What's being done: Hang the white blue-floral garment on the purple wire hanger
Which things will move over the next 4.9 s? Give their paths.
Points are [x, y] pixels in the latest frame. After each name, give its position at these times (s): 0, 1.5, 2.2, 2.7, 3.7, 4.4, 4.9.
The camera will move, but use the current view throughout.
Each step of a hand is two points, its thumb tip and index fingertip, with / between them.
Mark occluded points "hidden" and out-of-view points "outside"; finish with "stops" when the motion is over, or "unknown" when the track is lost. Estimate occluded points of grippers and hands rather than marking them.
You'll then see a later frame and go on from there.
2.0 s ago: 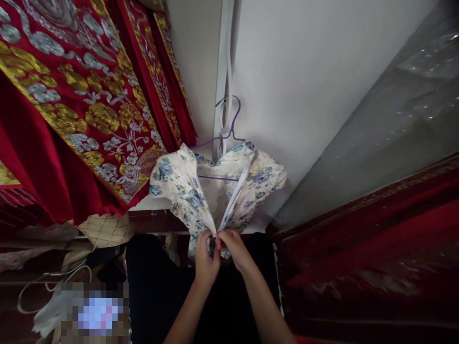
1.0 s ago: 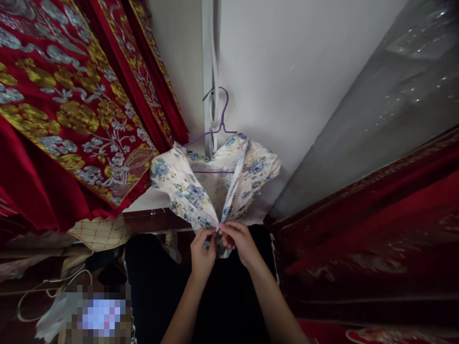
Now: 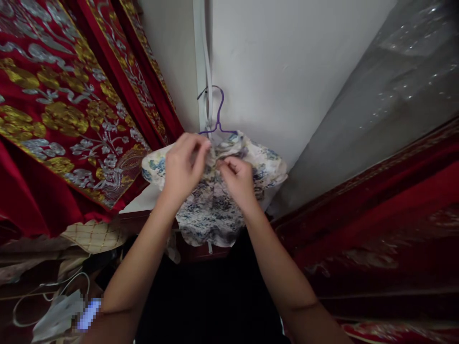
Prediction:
white blue-floral garment: [212, 191] [221, 233] [204, 204] [218, 203] [223, 202] [226, 199] [229, 190]
purple wire hanger: [218, 131] [218, 131] [230, 138] [238, 142] [238, 141] [223, 136] [216, 127]
left hand: [210, 143]/[210, 144] [205, 216]/[215, 209] [153, 195]/[157, 192] [169, 165]/[174, 172] [171, 189]/[175, 181] [179, 146]/[189, 143] [179, 132]/[180, 134]
right hand: [219, 163]/[220, 174] [206, 215]/[204, 213] unknown

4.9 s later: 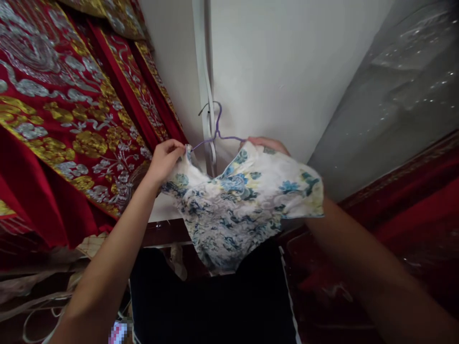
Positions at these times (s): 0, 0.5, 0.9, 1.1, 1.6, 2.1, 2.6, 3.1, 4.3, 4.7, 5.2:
white blue-floral garment: [233, 203] [243, 257] [148, 277] [133, 269] [204, 205] [208, 196] [203, 210] [197, 207] [213, 201] [202, 202] [227, 206]
purple wire hanger: [218, 143] [212, 199] [153, 195] [160, 179] [200, 153] [210, 136] [209, 157] stops
left hand: [184, 148]/[186, 150] [225, 184]/[216, 195] [166, 150]/[201, 177] [192, 166]/[196, 154] [147, 215]/[168, 206] [190, 225]/[187, 217] [196, 243]/[196, 238] [188, 245]/[181, 237] [209, 191]/[207, 179] [144, 164]/[150, 164] [187, 214]/[188, 217]

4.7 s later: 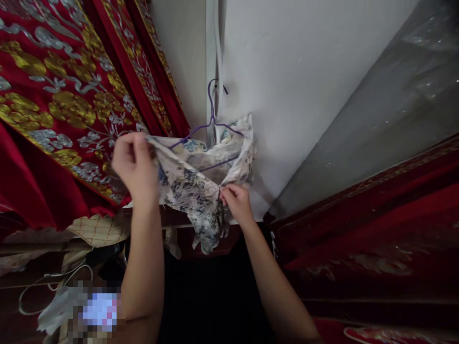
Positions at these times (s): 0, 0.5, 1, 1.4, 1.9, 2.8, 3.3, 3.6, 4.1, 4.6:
white blue-floral garment: [204, 186] [229, 191] [222, 233] [209, 220] [216, 209] [233, 187] [236, 184] [223, 192] [187, 266] [210, 186]
purple wire hanger: [212, 139] [212, 139] [212, 139] [212, 139] [212, 139] [219, 129] [215, 122] [177, 126] [180, 199] [248, 129]
left hand: [141, 139]/[147, 140] [186, 198]/[186, 201] [230, 218]/[235, 219] [196, 204]/[200, 198] unknown
right hand: [221, 187]/[222, 197] [226, 221]/[229, 233] [218, 186]/[204, 201] [207, 199]/[206, 197] [239, 169]/[235, 172] [279, 143]/[277, 141] unknown

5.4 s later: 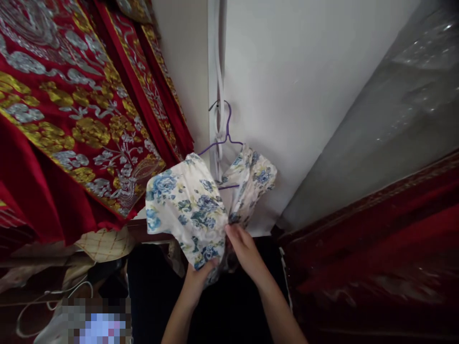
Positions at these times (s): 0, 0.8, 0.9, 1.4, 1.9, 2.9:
white blue-floral garment: [208, 208] [233, 196] [232, 195] [231, 202] [215, 201] [235, 245]
left hand: [216, 257]/[206, 240] [228, 245]/[228, 248] [230, 247]/[230, 253] [227, 196]/[227, 178] [145, 167]/[151, 166] [240, 238]/[247, 235]
right hand: [231, 226]/[232, 235] [229, 229]/[230, 241] [237, 195]/[234, 206] [238, 172]/[236, 185] [234, 206]/[235, 218] [235, 206]/[221, 221]

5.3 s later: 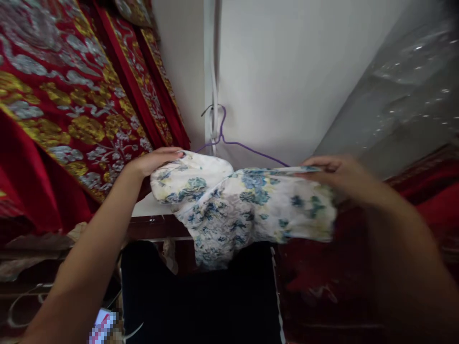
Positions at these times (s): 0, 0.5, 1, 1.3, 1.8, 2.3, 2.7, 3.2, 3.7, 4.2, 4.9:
white blue-floral garment: [233, 205] [226, 205] [231, 196] [207, 238] [138, 262] [190, 194] [205, 211] [193, 210] [188, 210] [213, 199] [208, 193]
purple wire hanger: [224, 150] [219, 148] [235, 133] [194, 188] [171, 188] [198, 131] [206, 152] stops
left hand: [184, 158]/[186, 159] [186, 156]/[185, 157] [206, 136]/[204, 138] [189, 166]/[194, 164] [207, 175]/[216, 176] unknown

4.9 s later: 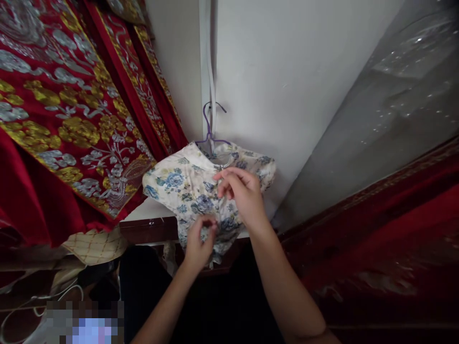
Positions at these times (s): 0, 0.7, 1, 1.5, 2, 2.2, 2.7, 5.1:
white blue-floral garment: [208, 194] [203, 200] [223, 208] [223, 229] [228, 285] [212, 224] [203, 220] [216, 192]
purple wire hanger: [210, 143] [210, 143] [210, 143] [210, 143] [210, 143] [210, 143] [210, 143] [186, 132]
left hand: [214, 224]/[215, 221] [138, 182]/[141, 188] [178, 217]/[177, 216] [234, 247]/[239, 250] [201, 252]/[209, 264] [178, 252]/[173, 254] [161, 208]/[169, 209] [182, 146]/[178, 155]
right hand: [223, 171]/[214, 178] [217, 216]/[216, 225] [227, 235]/[227, 246] [236, 216]/[217, 227] [223, 263]/[221, 266] [229, 180]/[216, 171] [238, 178]/[230, 177] [286, 138]/[256, 136]

